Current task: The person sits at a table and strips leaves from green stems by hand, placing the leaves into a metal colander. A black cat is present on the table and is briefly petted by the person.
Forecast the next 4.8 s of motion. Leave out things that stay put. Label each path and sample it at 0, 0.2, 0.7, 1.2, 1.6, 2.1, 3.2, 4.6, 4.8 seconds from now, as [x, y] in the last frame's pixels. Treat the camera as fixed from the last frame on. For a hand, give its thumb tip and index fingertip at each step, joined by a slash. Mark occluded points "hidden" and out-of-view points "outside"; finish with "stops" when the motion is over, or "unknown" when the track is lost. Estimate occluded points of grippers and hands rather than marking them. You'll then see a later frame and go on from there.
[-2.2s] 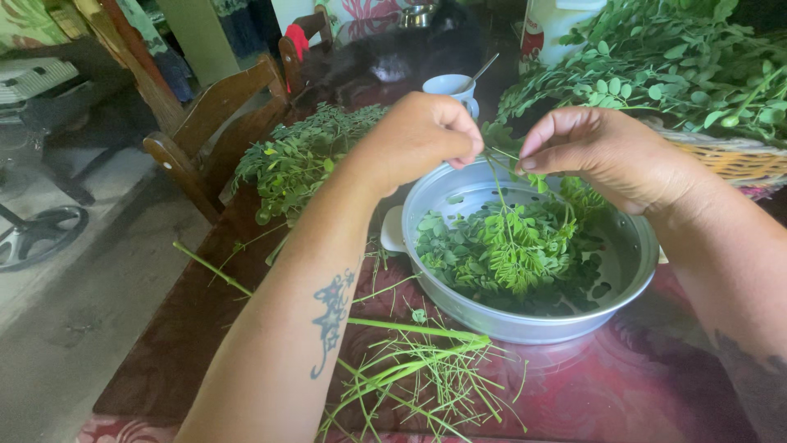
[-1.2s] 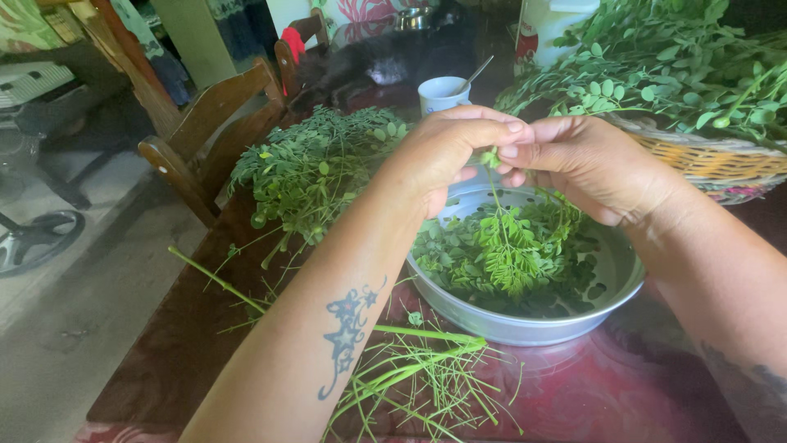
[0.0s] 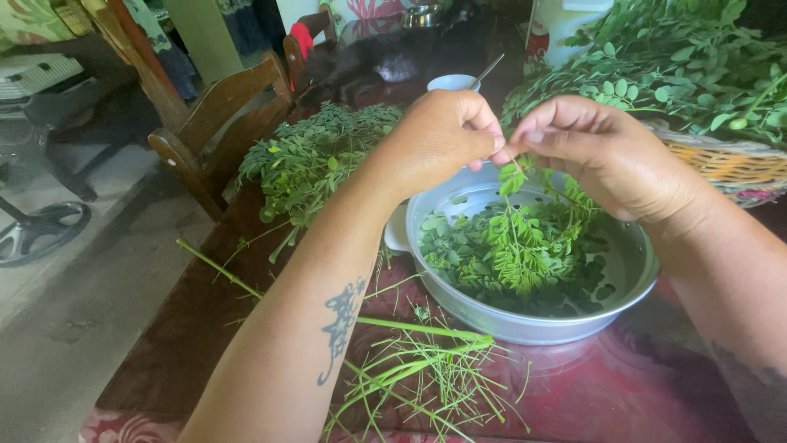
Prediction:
leafy green moringa sprig: [516, 203] [516, 203] [518, 204] [518, 206] [519, 209] [517, 213] [518, 216] [510, 241] [526, 223]
left hand: [497, 142]/[497, 144] [501, 144]/[498, 146] [484, 129]/[482, 131] [481, 159]/[478, 157] [496, 164]/[494, 163] [499, 166]/[493, 166] [486, 171]/[483, 167] [479, 190]/[477, 199] [510, 192]/[506, 202]
right hand: [531, 143]/[517, 139] [522, 161]/[514, 143] [525, 171]/[522, 160] [538, 146]/[526, 131] [528, 154]/[511, 143] [519, 165]/[511, 159] [509, 175]/[499, 168] [499, 219]/[472, 210] [532, 174]/[529, 171]

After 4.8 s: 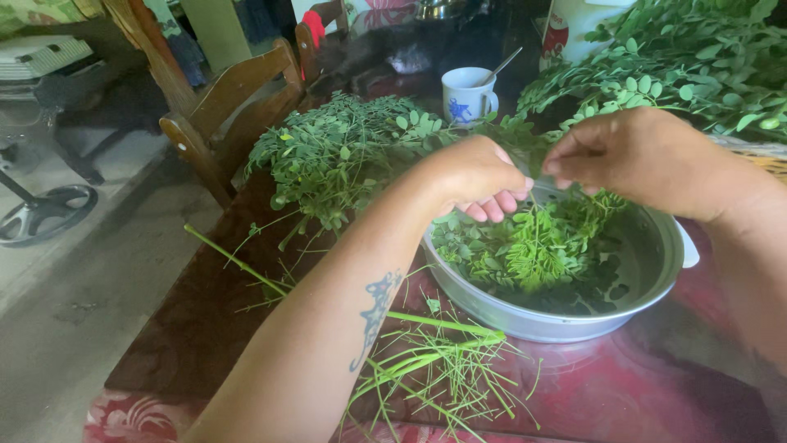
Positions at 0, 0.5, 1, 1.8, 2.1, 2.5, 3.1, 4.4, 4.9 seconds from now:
leafy green moringa sprig: [541, 219] [536, 208] [535, 211] [529, 217] [528, 218] [538, 201] stops
left hand: [525, 187]/[520, 197] [521, 155]/[513, 165] [518, 159]/[513, 165] [511, 176]/[507, 179] [510, 181]/[507, 187] [519, 136]/[515, 135] [527, 141]/[522, 144] [510, 142]/[507, 144] [528, 147]/[525, 149]
right hand: [551, 168]/[546, 166] [523, 179]/[524, 179] [525, 182]/[524, 181] [530, 188]/[525, 177] [535, 187]/[524, 182] [563, 117]/[557, 117] [563, 126]/[553, 115] [558, 146]/[556, 138] [555, 147]/[553, 141]

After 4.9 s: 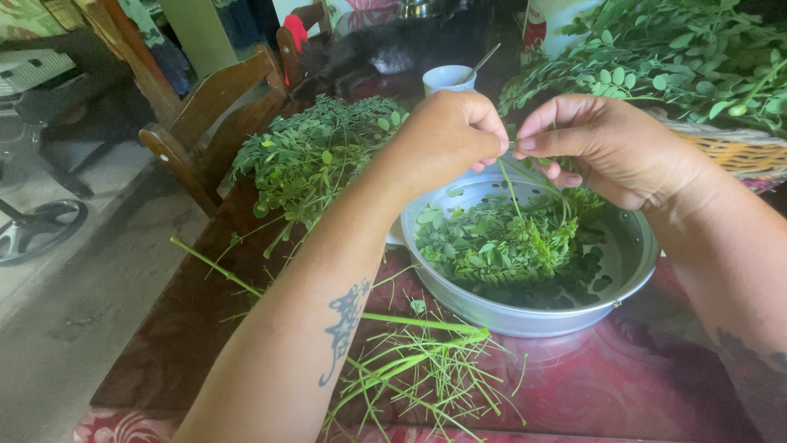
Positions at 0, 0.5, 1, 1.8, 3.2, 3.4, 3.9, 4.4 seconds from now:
left hand: [504, 146]/[501, 148] [481, 141]/[483, 143] [488, 138]/[484, 141] [482, 190]/[495, 191] [503, 135]/[499, 138] [499, 134]/[495, 136] [502, 139]/[498, 136] [488, 129]/[483, 133]
right hand: [531, 145]/[530, 139] [534, 141]/[527, 140] [530, 151]/[528, 155] [529, 133]/[504, 139] [530, 138]/[521, 135] [531, 142]/[527, 138] stops

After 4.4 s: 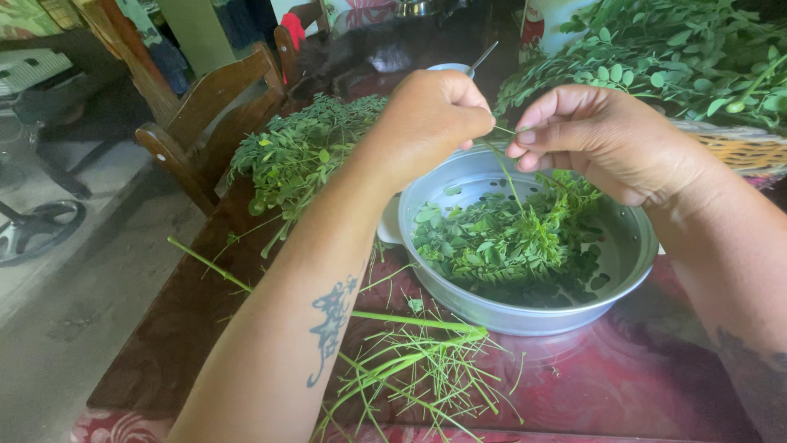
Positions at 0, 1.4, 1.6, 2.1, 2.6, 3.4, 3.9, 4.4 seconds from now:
leafy green moringa sprig: [519, 194] [530, 198] [525, 196] [515, 199] [511, 198] [501, 191] [499, 189] [490, 188]
left hand: [485, 123]/[480, 128] [523, 171]/[511, 179] [511, 165]/[504, 173] [500, 160]/[493, 167] [491, 159]/[479, 167] [484, 157]/[482, 161] [485, 157]/[482, 158] [480, 153]/[478, 155]
right hand: [534, 135]/[527, 132] [519, 142]/[508, 122] [521, 133]/[506, 126] [510, 173]/[493, 182] [502, 181]/[496, 176] [502, 176]/[495, 172] [502, 178]/[496, 174] [500, 194]/[497, 182]

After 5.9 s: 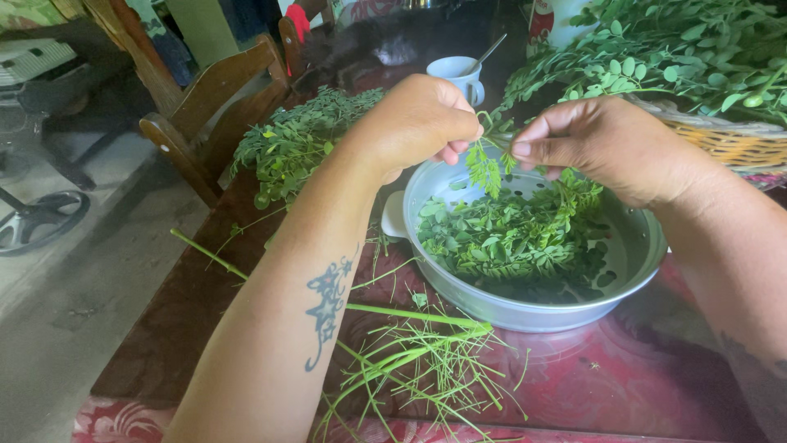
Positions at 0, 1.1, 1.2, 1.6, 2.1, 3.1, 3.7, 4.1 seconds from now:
left hand: [475, 131]/[466, 141] [491, 142]/[482, 147] [489, 139]/[479, 145] [484, 133]/[476, 142] [488, 129]/[477, 140] [487, 128]/[477, 138] [493, 133]/[484, 139] [495, 137]/[483, 144]
right hand: [524, 158]/[515, 155] [519, 155]/[511, 150] [522, 153]/[514, 147] [526, 147]/[512, 145] [520, 144]/[505, 141] [510, 170]/[501, 159] [510, 155]/[501, 149] [513, 168]/[503, 162]

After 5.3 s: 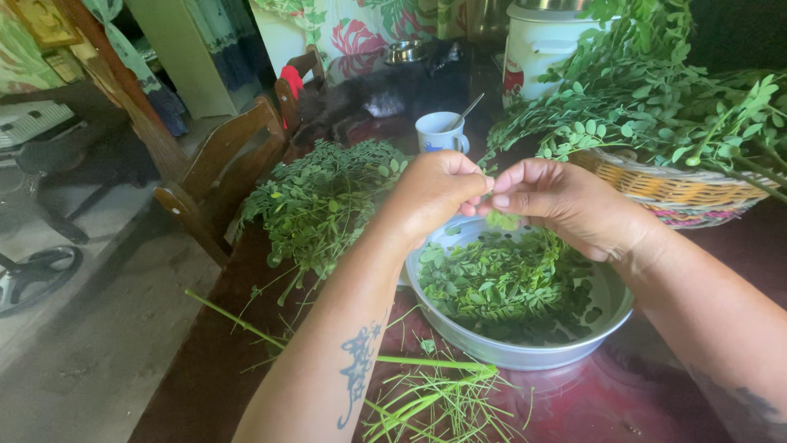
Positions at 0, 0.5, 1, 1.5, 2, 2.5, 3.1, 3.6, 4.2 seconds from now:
leafy green moringa sprig: [507, 212] [497, 204] [510, 216] [509, 201] [479, 225] [478, 200] [516, 175] [521, 164] [495, 132]
left hand: [487, 183]/[485, 188] [474, 175]/[471, 181] [453, 189]/[449, 197] [442, 164]/[454, 190] [468, 167]/[467, 171] [483, 161]/[483, 165] [511, 198]/[506, 190] [509, 180]/[510, 171] [435, 139]/[439, 134]
right hand: [504, 201]/[496, 196] [514, 200]/[510, 199] [519, 206]/[513, 200] [503, 211]/[500, 207] [491, 217]/[481, 212] [527, 161]/[517, 155] [586, 109]/[579, 114] [597, 102]/[586, 121] [541, 147]/[524, 165]

